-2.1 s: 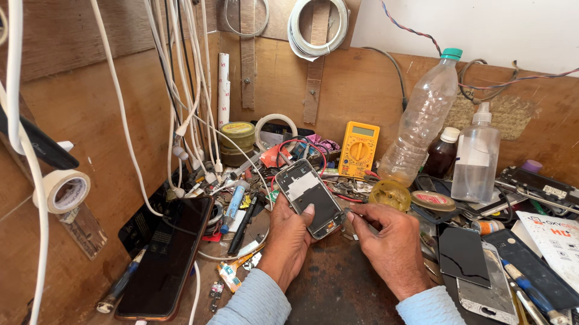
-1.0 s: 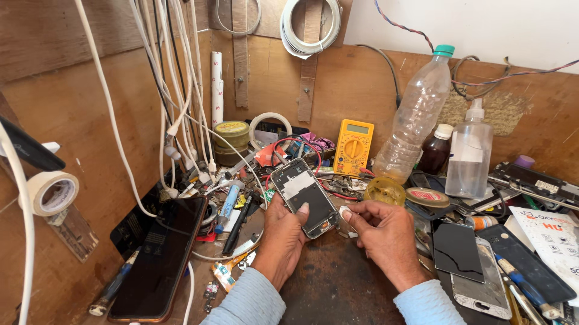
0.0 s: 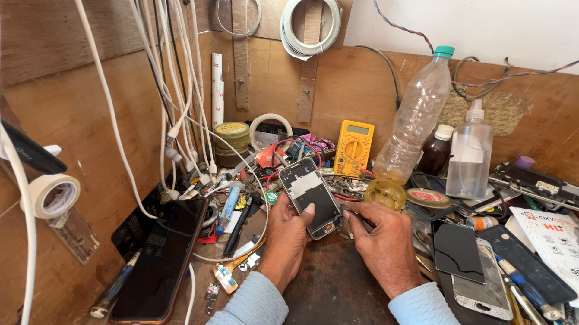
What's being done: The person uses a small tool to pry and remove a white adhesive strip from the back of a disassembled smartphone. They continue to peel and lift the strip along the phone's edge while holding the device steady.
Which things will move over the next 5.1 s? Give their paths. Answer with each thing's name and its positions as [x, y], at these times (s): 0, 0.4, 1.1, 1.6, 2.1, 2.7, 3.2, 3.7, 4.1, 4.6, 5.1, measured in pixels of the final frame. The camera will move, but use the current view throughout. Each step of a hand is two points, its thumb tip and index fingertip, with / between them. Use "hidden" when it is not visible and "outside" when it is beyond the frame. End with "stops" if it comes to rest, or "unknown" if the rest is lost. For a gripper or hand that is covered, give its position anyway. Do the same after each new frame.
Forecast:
disassembled smartphone: [310, 199] [312, 198] [313, 199] [315, 200] [313, 200] [317, 201] [316, 201] [322, 214] stops
small metal pry tool: [364, 222] [362, 221] [360, 221] [361, 222] [363, 221] [369, 235] [372, 227] [364, 223] stops
left hand: [314, 206]/[306, 183] [315, 206]/[308, 184] [317, 206]/[311, 184] [317, 208]/[312, 187] [317, 208]/[311, 187] [317, 210]/[314, 188] [317, 209]/[313, 187] [308, 198]/[319, 195] [297, 194]/[313, 192] stops
right hand: [347, 214]/[350, 205] [348, 214]/[350, 205] [347, 215]/[347, 205] [348, 213]/[348, 208] [349, 213]/[348, 206] [351, 217]/[350, 216] [358, 208]/[359, 210] [352, 212]/[352, 211] [352, 213]/[351, 211] [355, 209]/[354, 206] [359, 204]/[356, 201]

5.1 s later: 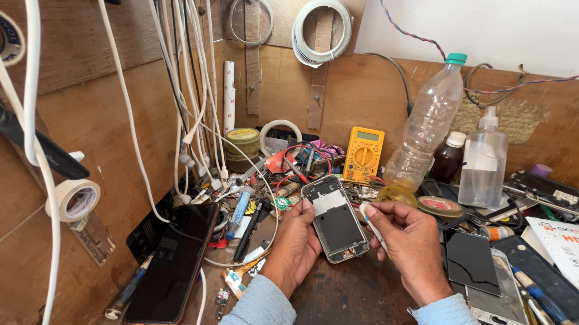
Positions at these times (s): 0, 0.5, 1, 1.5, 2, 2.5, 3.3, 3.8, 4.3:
disassembled smartphone: [335, 219] [336, 229] [343, 234] [345, 234] [345, 237] stops
left hand: [305, 199]/[322, 198] [324, 214]/[324, 195] [335, 225]/[326, 191] stops

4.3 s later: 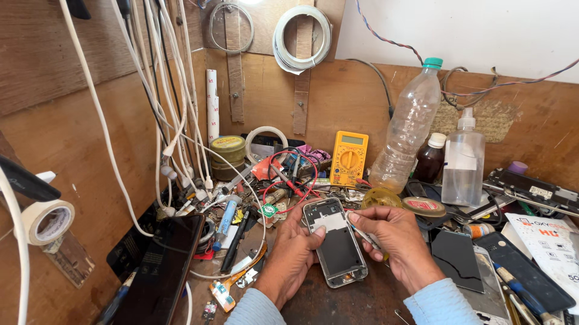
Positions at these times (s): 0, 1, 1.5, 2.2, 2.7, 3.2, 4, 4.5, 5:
small metal pry tool: [367, 238] [367, 222] [367, 221] [357, 219] [360, 228] [366, 231] [367, 219] [362, 216] [368, 219]
left hand: [324, 232]/[318, 199] [327, 233]/[321, 202] [329, 233]/[322, 202] [330, 233]/[320, 201] [330, 234]/[322, 201] [331, 233]/[324, 202] [332, 234]/[327, 203] [334, 235]/[327, 201] [337, 235]/[330, 201]
right hand: [352, 216]/[352, 219] [353, 211]/[355, 207] [351, 213]/[356, 205] [348, 215]/[349, 210] [350, 214]/[350, 212] [352, 211]/[351, 211] [351, 209]/[355, 200] [354, 208]/[355, 204] [356, 207]/[358, 201]

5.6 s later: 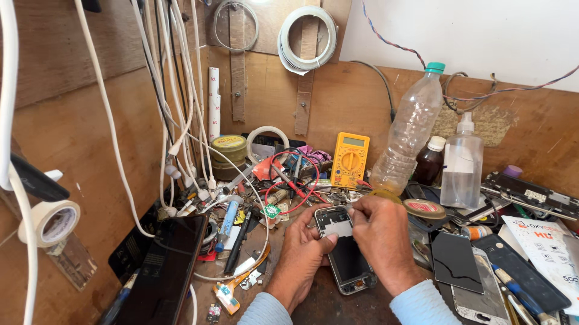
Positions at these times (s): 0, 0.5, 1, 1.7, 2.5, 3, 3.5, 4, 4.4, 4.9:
disassembled smartphone: [345, 249] [343, 249] [339, 245] [322, 227] [318, 224] [316, 223] [317, 226] [313, 225] stops
small metal pry tool: [363, 216] [367, 229] [379, 233] [366, 234] [363, 233] [361, 232] [365, 246] [361, 246] [357, 232] [359, 247]
left hand: [336, 240]/[330, 206] [334, 239]/[329, 205] [329, 234]/[324, 203] [310, 215]/[306, 196] [307, 213]/[299, 194] [305, 212]/[297, 194] [303, 211]/[299, 194] [298, 213]/[294, 195] stops
right hand: [353, 209]/[353, 208] [353, 208]/[351, 209] [366, 207]/[364, 204] [350, 227]/[354, 222] [348, 228]/[349, 221] [346, 225]/[348, 218] [347, 230]/[347, 231] [344, 228]/[343, 230] [342, 226]/[345, 221] [341, 228]/[340, 230]

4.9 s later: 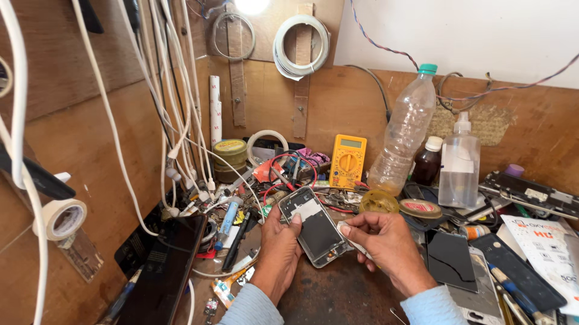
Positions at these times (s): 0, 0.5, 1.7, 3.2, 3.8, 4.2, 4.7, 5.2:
disassembled smartphone: [314, 227] [309, 219] [323, 242] [316, 230] stops
small metal pry tool: [360, 247] [367, 246] [375, 243] [357, 233] [357, 230] [357, 232] stops
left hand: [299, 214]/[296, 198] [294, 213]/[290, 199] [352, 270]/[342, 210] [310, 221]/[308, 214] [312, 220]/[313, 212] stops
right hand: [341, 228]/[341, 231] [352, 215]/[353, 231] [361, 208]/[355, 226] [343, 232]/[346, 227] stops

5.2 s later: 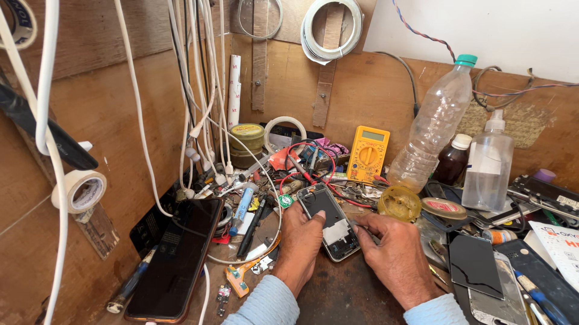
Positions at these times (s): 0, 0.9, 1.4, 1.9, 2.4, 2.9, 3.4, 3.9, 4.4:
disassembled smartphone: [328, 222] [329, 223] [328, 223] [326, 219] [332, 208] [325, 206] stops
small metal pry tool: [369, 233] [369, 241] [375, 247] [381, 244] [383, 248] [376, 224] [374, 229] stops
left hand: [324, 213]/[322, 202] [324, 213]/[322, 200] [323, 213]/[324, 201] [322, 209]/[319, 201] [338, 219]/[336, 199] [330, 216]/[326, 196] stops

